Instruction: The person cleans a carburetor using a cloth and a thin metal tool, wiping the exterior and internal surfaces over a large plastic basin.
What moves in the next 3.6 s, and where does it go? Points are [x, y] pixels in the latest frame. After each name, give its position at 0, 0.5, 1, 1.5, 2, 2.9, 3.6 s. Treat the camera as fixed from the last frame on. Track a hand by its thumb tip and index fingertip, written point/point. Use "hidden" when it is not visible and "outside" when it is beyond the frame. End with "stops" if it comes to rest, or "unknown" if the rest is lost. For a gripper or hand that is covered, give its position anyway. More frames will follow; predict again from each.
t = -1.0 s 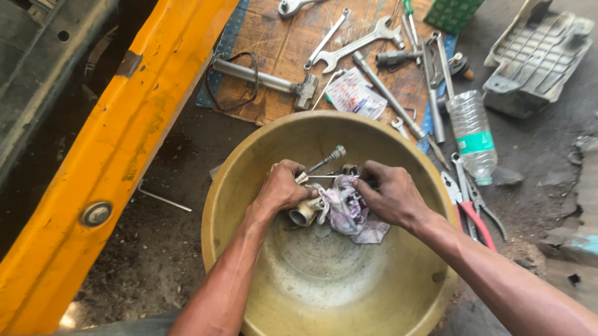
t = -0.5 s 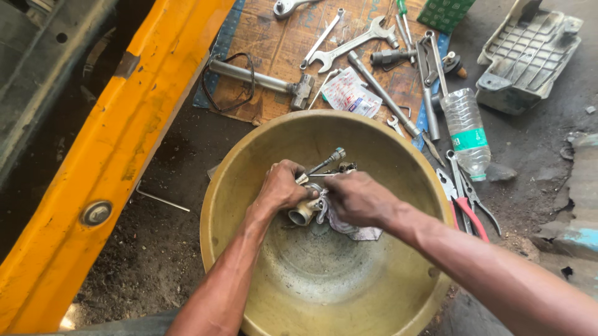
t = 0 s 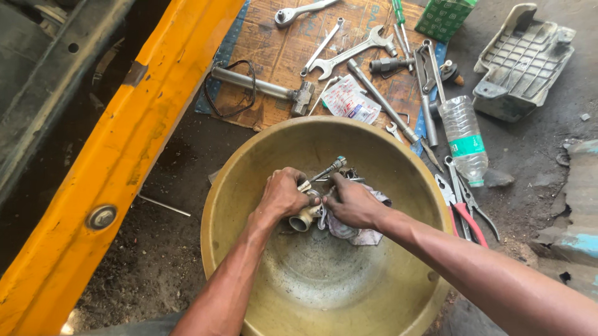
metal carburetor: [306, 209] [303, 206] [304, 178] [298, 192] [317, 183] [310, 188] [297, 167]
stained white and purple cloth: [359, 224] [353, 209] [347, 219] [347, 237] [352, 220] [352, 209] [388, 211]
left hand: [320, 200]/[304, 181] [296, 165]/[289, 171] [274, 149]/[295, 162] [275, 142]/[297, 157] [285, 153]/[313, 182] [304, 186]/[310, 190] [278, 161]/[288, 166]
right hand: [323, 197]/[328, 193] [332, 209]/[340, 209] [341, 193]/[344, 194] [339, 202]/[343, 206] [347, 190]/[351, 187] [350, 181]/[358, 175] [422, 207]/[409, 214]

